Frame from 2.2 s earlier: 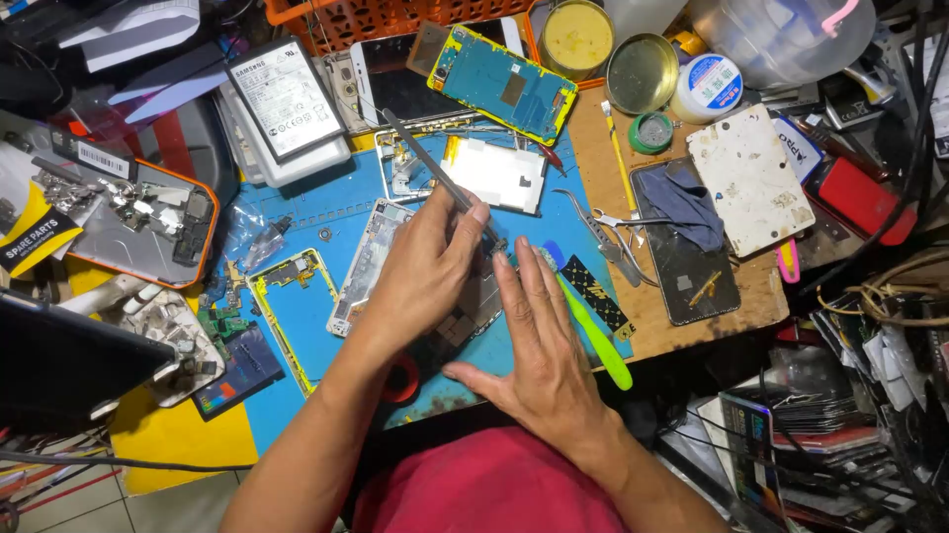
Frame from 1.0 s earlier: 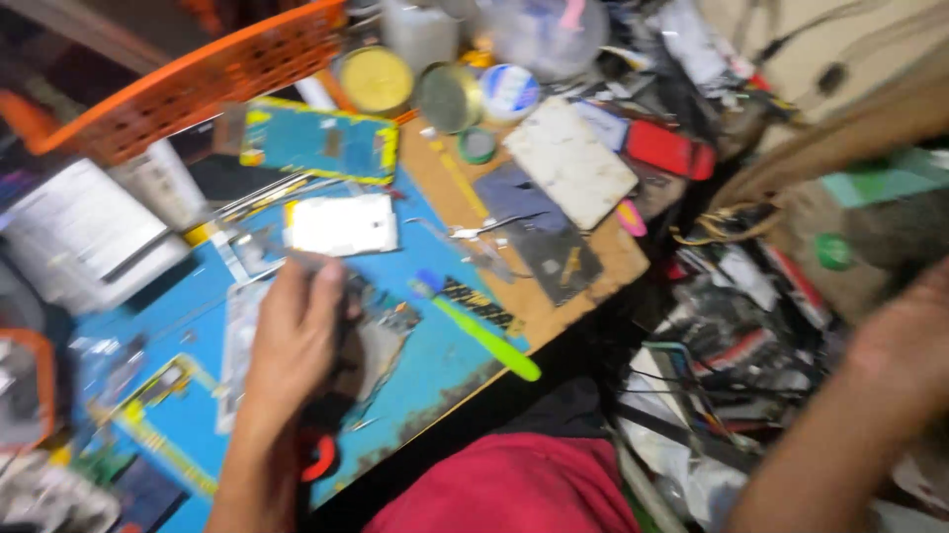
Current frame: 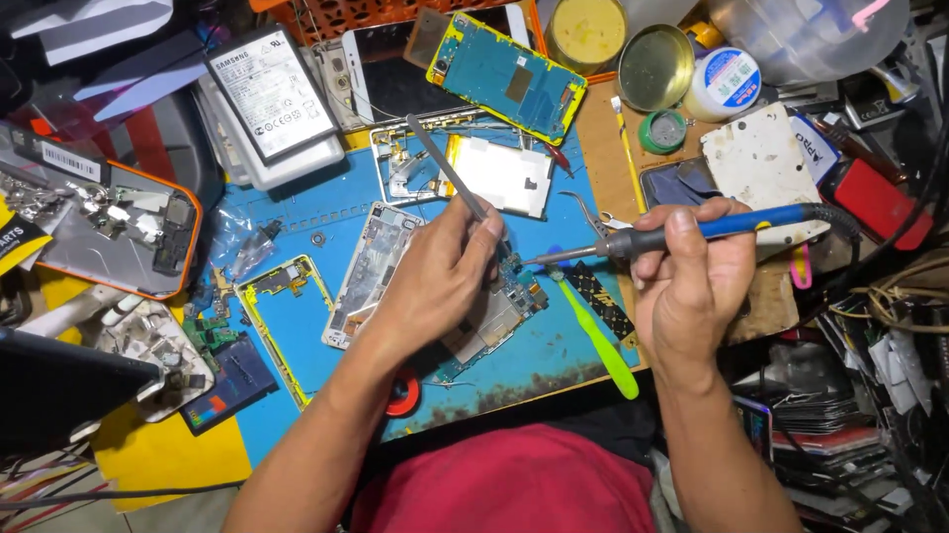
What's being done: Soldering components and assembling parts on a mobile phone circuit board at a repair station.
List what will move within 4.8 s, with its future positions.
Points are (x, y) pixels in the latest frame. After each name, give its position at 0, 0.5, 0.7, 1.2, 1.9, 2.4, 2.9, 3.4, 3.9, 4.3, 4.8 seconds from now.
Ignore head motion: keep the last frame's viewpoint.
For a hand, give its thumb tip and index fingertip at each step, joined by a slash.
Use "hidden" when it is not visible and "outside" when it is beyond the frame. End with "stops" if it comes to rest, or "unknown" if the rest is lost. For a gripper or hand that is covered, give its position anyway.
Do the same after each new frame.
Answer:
blue-handled soldering iron: (675, 235) (659, 222) (657, 222) (655, 220) (657, 224) (692, 301) (535, 326) (546, 335) (597, 304) (564, 321) (507, 324)
straight metal tweezers: (460, 187) (460, 185) (461, 184) (464, 186) (471, 187) (466, 198) (457, 210) (454, 225) (439, 234) (431, 236) (430, 234)
phone circuit board with silver shields: (491, 317) (491, 317) (491, 317) (491, 317) (491, 317) (491, 317) (478, 343) (487, 343) (481, 342) (480, 347) (460, 357)
left hand: (492, 210)/(499, 236) (497, 213)/(502, 238) (499, 213)/(504, 241) (504, 216)/(506, 244) (506, 225)/(511, 246) (505, 238)/(502, 249) (510, 259)/(447, 131) (490, 268)/(485, 252) (491, 265)/(460, 258) (478, 268)/(452, 257) (481, 263)/(452, 254)
right hand: (685, 209)/(705, 210) (669, 200)/(687, 200) (669, 197)/(687, 196) (665, 191)/(685, 191) (675, 196)/(691, 195) (673, 317)/(683, 316) (449, 395)/(477, 345) (468, 375)/(485, 352) (508, 348)/(534, 310) (476, 385)/(502, 339) (435, 367)/(450, 342)

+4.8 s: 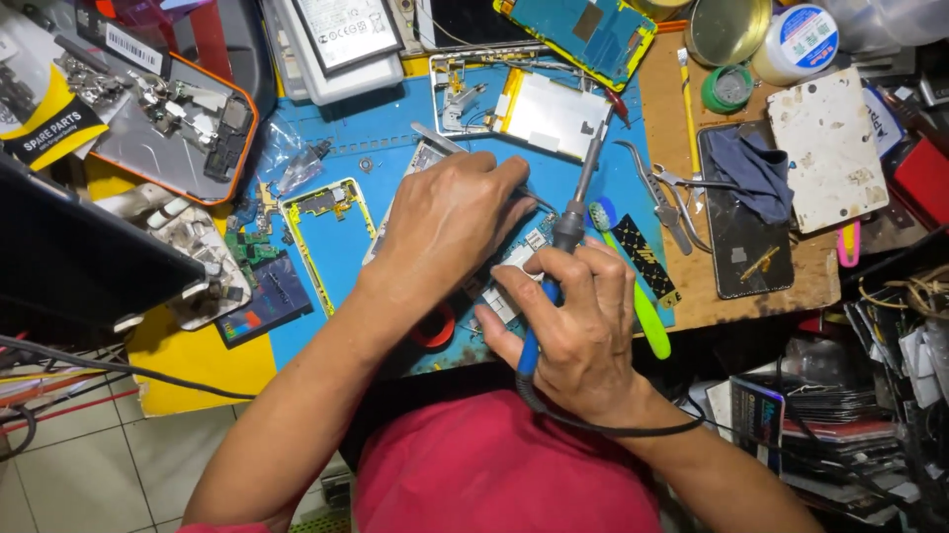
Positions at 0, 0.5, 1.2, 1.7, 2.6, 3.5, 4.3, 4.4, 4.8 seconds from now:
blue-handled soldering iron: (558, 259) (605, 271) (683, 294) (675, 292) (673, 296) stops
straight metal tweezers: (482, 169) (471, 177) (489, 192) (483, 197) stops
phone circuit board with silver shields: (513, 281) (568, 268) (586, 273) stops
left hand: (529, 203)/(502, 191) (523, 192)/(489, 190) (528, 203)/(518, 204) (526, 203)/(515, 207) (537, 207)/(532, 208) (534, 210)/(533, 204) (539, 208)/(538, 199) (537, 210)/(532, 202) (539, 206)/(528, 201)
right hand: (479, 298)/(499, 271) (536, 316)/(552, 293) (570, 339)/(609, 280) (589, 333)/(606, 296) (590, 331)/(606, 297) (589, 331)/(602, 300) stops

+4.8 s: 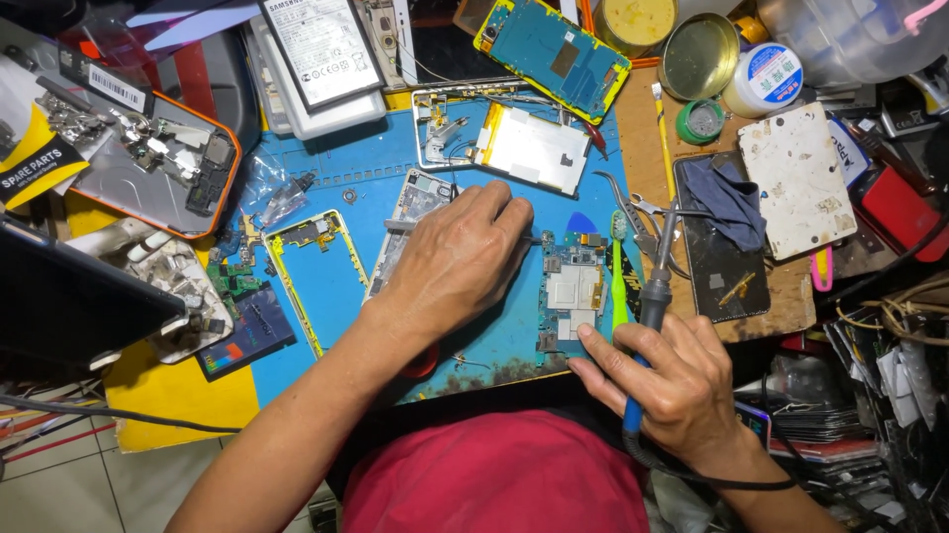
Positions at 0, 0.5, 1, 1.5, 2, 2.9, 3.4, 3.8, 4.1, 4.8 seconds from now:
blue-handled soldering iron: (649, 326) (650, 323) (647, 323) (647, 324) (647, 323) (648, 323) (671, 336) (640, 347) (639, 338) (629, 343)
left hand: (521, 234)/(510, 229) (526, 228)/(512, 226) (527, 226)/(517, 224) (530, 228)/(519, 227) (537, 243)/(518, 228) (537, 253)/(518, 231) stops
right hand: (570, 358)/(582, 331) (569, 358)/(581, 332) (568, 358)/(580, 331) (570, 358)/(581, 332) (568, 356)/(580, 331) (570, 356)/(581, 330) (656, 338)/(667, 338) (630, 346)/(649, 342) (624, 344)/(657, 336) (617, 344)/(644, 340)

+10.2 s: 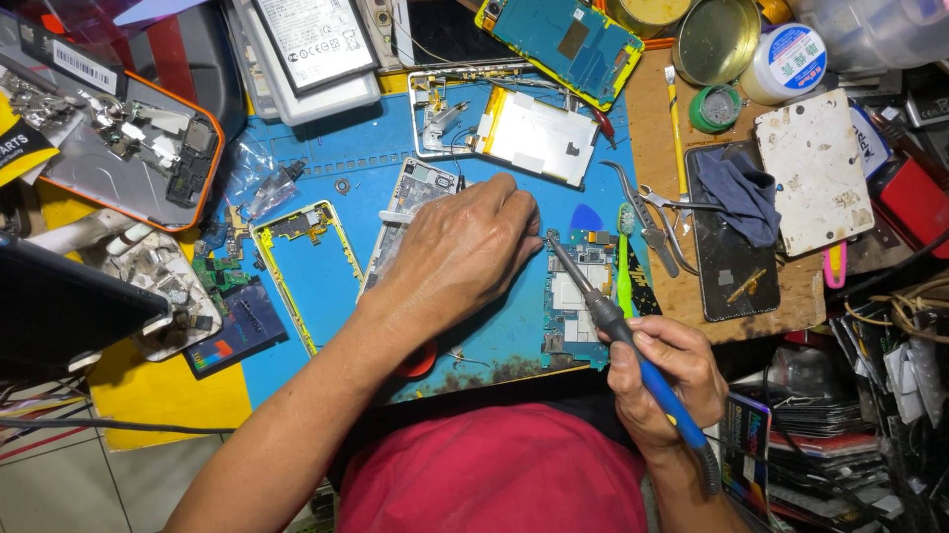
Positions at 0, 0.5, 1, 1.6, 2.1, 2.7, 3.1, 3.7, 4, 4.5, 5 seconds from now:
blue-handled soldering iron: (626, 341) (638, 343) (637, 344) outside outside outside outside outside outside outside outside
phone circuit board with silver shields: (578, 296) (578, 296) (578, 296) (578, 296) (625, 338) (718, 321) (730, 324) (739, 330) (712, 321) (704, 322) (659, 311)
left hand: (539, 241)/(517, 227) (496, 218)/(507, 217) (540, 265)/(528, 225) (496, 311)/(460, 254) (525, 296)/(496, 246) (579, 261)/(590, 207) (578, 266)/(600, 197) (577, 259)/(601, 194) (562, 256)/(587, 197) (558, 256)/(577, 206) (530, 247)/(554, 202)
right hand: (618, 345)/(643, 346) (633, 345)/(660, 342) (630, 347)/(657, 342) outside outside outside outside outside outside outside outside

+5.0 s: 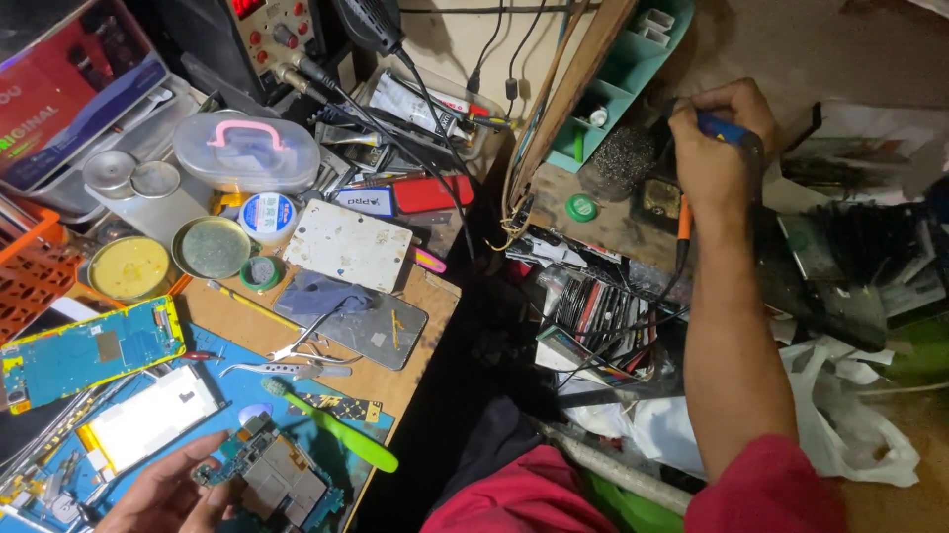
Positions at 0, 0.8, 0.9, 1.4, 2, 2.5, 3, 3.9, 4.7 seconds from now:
phone circuit board with silver shields: (273, 477) outside outside outside outside outside outside outside outside
left hand: (225, 491)/(218, 439) (240, 472)/(237, 417) (248, 475)/(243, 416) (227, 472)/(201, 416) (200, 504)/(194, 424) (244, 504)/(250, 428) (252, 495)/(259, 430) (253, 495)/(250, 421) (217, 487)/(208, 449)
right hand: (681, 100)/(695, 105) (513, 279)/(508, 269) (414, 395)/(404, 357) (280, 523)/(251, 443) outside/(227, 465) (228, 469)/(197, 457) (238, 461)/(221, 455) (247, 462)/(238, 455) (259, 376)/(257, 358)

